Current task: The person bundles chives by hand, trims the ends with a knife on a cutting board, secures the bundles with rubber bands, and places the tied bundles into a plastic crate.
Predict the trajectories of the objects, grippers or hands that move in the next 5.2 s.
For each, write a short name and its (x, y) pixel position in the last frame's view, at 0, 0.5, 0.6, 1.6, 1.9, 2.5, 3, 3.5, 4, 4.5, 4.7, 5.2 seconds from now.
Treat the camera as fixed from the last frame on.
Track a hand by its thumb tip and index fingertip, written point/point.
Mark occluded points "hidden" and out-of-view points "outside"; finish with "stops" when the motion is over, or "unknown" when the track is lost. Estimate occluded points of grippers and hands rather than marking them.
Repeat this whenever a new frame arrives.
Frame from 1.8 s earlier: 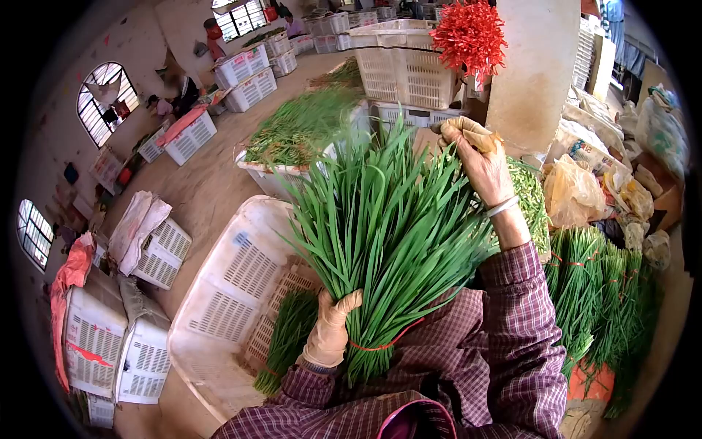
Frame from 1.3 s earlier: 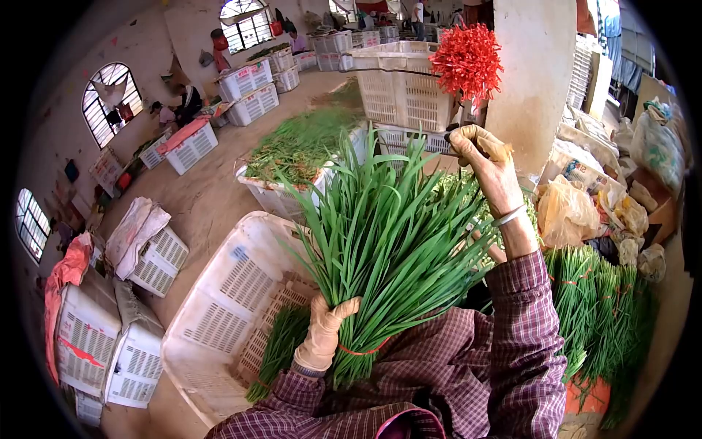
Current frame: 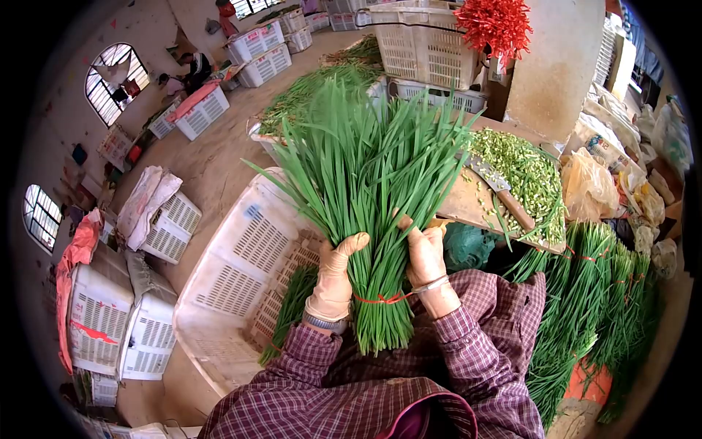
left hand: (361, 237)/(358, 222) (343, 240)/(343, 226) (340, 241)/(341, 223) (350, 243)/(340, 221) (351, 244)/(339, 220) (351, 242)/(352, 225) (363, 242)/(353, 222) (373, 247)/(358, 223) (363, 249)/(358, 227) (367, 252)/(362, 231) (367, 254)/(361, 231) (376, 249)/(364, 227)
right hand: (400, 213)/(397, 207) (460, 184)/(462, 174) (501, 171)/(502, 159) (435, 193)/(432, 179) (435, 194)/(430, 178) (448, 207)/(450, 208) (520, 159)/(505, 167) (437, 201)/(448, 208) (452, 194)/(447, 206) (481, 152)/(480, 139) (457, 162)/(452, 148) (447, 158)/(454, 161)

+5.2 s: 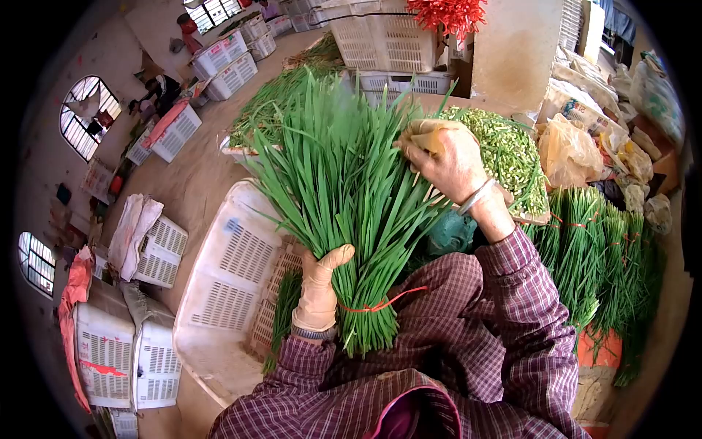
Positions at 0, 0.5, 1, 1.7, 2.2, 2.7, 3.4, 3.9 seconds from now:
chive bundle with red tie: (351, 225) (334, 205) (334, 204) (295, 214) (258, 225) (253, 218) (261, 220) (266, 223)
left hand: (344, 248)/(330, 227) (321, 193)/(325, 178) (314, 222)/(338, 194) (297, 219)/(318, 205) (242, 220)/(261, 205) (264, 212)/(291, 204) (262, 215)/(281, 202) (261, 217)/(277, 204)
right hand: (398, 145)/(408, 147) (378, 231)/(388, 217) (339, 189)/(350, 191) (375, 243)/(385, 241) (494, 224)/(495, 225) (330, 250)/(324, 236) (354, 252)/(353, 246) (352, 278)/(341, 266)

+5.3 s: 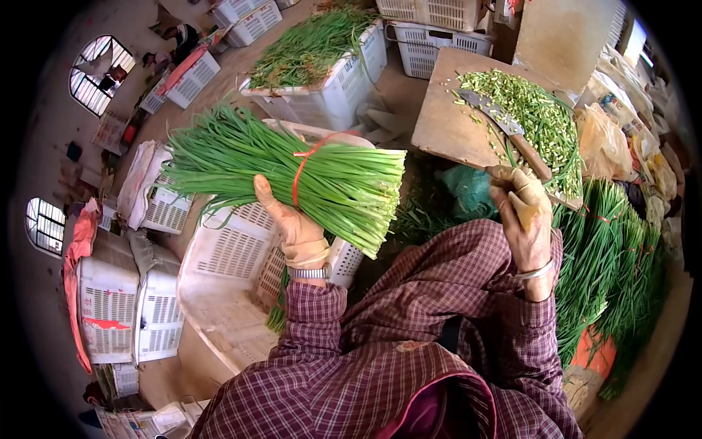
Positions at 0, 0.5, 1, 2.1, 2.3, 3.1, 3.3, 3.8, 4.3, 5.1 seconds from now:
chive bundle with red tie: (283, 170) (288, 169) (296, 160) (260, 171) (235, 196) (298, 274) (299, 264) (295, 237) (328, 242) (328, 242)
chive bundle with red tie: (590, 239) (590, 239) (590, 239) (590, 239) (590, 239) (590, 239) (590, 239) (590, 239) (591, 247) (628, 169)
left hand: (253, 181)/(281, 148) (254, 182)/(286, 144) (278, 179)/(319, 140) (253, 184)/(257, 160) (235, 208)/(233, 190) (275, 290)/(263, 268) (279, 297)/(272, 274) (291, 259)/(275, 241) (318, 150)/(304, 126) (613, 176)/(596, 105)
right hand: (493, 192)/(494, 174) (447, 212)/(454, 210) (413, 198)/(416, 181) (259, 213)/(275, 176) (271, 241)/(284, 211) (296, 311)/(299, 302) (289, 310)/(297, 301) (426, 227)/(435, 190) (585, 228)/(612, 231) (611, 184)/(652, 157)

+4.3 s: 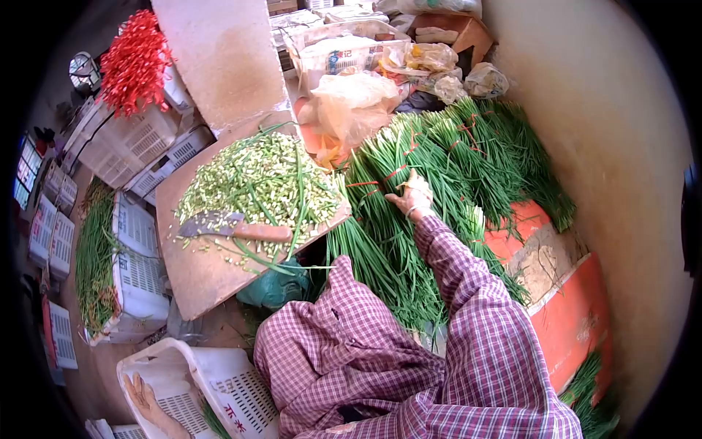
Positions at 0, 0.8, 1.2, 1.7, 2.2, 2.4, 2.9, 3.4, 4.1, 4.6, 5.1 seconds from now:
chive bundle with red tie: (408, 203) (292, 193) (123, 272) (163, 297) (168, 309) (168, 309) (169, 308) (170, 309) (166, 305) (166, 321) (162, 356)
wooden-handled knife: (234, 228) (234, 228) (229, 226) (240, 207) (243, 233) (244, 242) (247, 244) (222, 229) (220, 225) (242, 228) (242, 228)
left hand: (148, 388)/(128, 377) (270, 243)/(221, 162) (144, 289)/(106, 215) (206, 286)/(151, 228) (225, 273)/(185, 228) (223, 268)/(185, 230) (222, 267)/(191, 239) (221, 264)/(194, 238) (220, 264)/(184, 226) (217, 321)/(198, 306) (156, 373)/(164, 330)
right hand: (387, 198)/(414, 168) (290, 237)/(309, 133) (225, 240)/(233, 213) (241, 220)/(247, 206) (252, 265)/(255, 254) (255, 271)/(258, 260) (260, 271)/(273, 265) (236, 251)/(242, 247) (241, 230)/(244, 227) (184, 275)/(150, 252) (186, 360)/(143, 332)

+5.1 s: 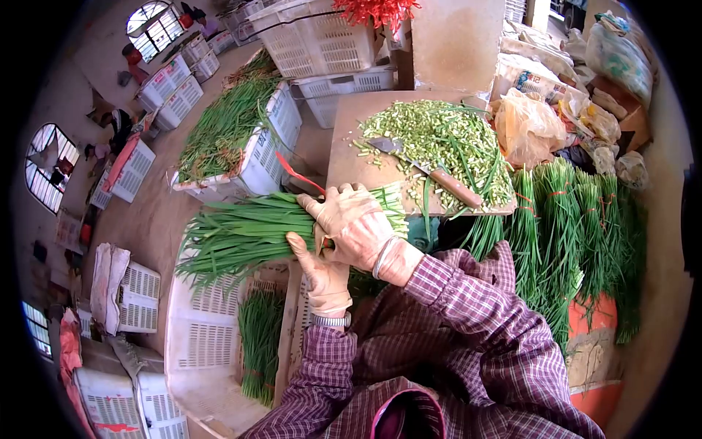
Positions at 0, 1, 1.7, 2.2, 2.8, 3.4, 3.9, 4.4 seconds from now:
chive bundle with red tie: (294, 228) (206, 256) (253, 236) (259, 254) (263, 242) (264, 247) (283, 244) (270, 251)
left hand: (285, 237)/(312, 207) (220, 284)/(235, 251) (287, 280)/(278, 248) (266, 273)/(270, 257) (295, 278)/(288, 250) (277, 272)/(271, 251) (286, 280)/(283, 257) (281, 276)/(270, 260)
right hand: (328, 243)/(306, 194) (294, 305)/(292, 255) (267, 230)/(277, 232) (325, 257)/(313, 268) (279, 246)/(282, 242) (315, 291)/(331, 229) (306, 269)/(314, 235) (338, 241)/(349, 214)

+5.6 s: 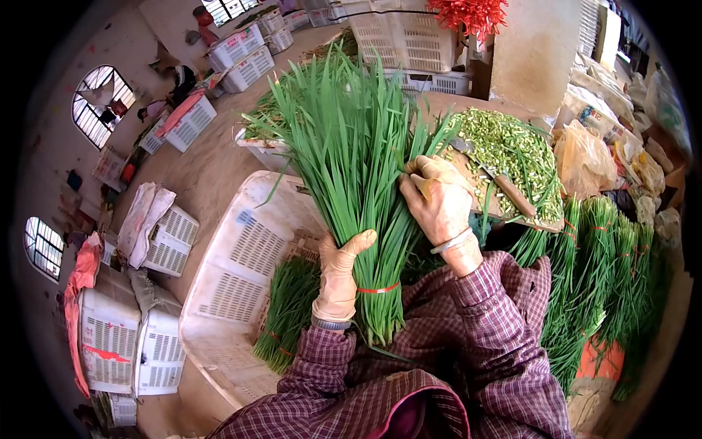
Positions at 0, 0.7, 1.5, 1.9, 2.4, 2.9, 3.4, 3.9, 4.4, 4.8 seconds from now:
chive bundle with red tie: (365, 203) (390, 206) (429, 201) (433, 206) (391, 203) (403, 226) stops
left hand: (370, 234)/(362, 217) (403, 237)/(385, 213) (430, 242)/(415, 214) (430, 246)/(415, 217) (395, 222)/(385, 202) (386, 227)/(388, 214) (389, 239)/(389, 216) (394, 239)/(397, 219) (391, 240)/(394, 222) (388, 235)/(389, 219)
right hand: (404, 179)/(411, 179) (436, 145)/(430, 142) (466, 115)/(472, 115) (471, 93)/(472, 111) (463, 196)/(486, 167) (426, 191)/(423, 190) (487, 194)/(507, 178) (404, 228)/(405, 226) (403, 225)/(415, 223) (418, 231)/(424, 234)

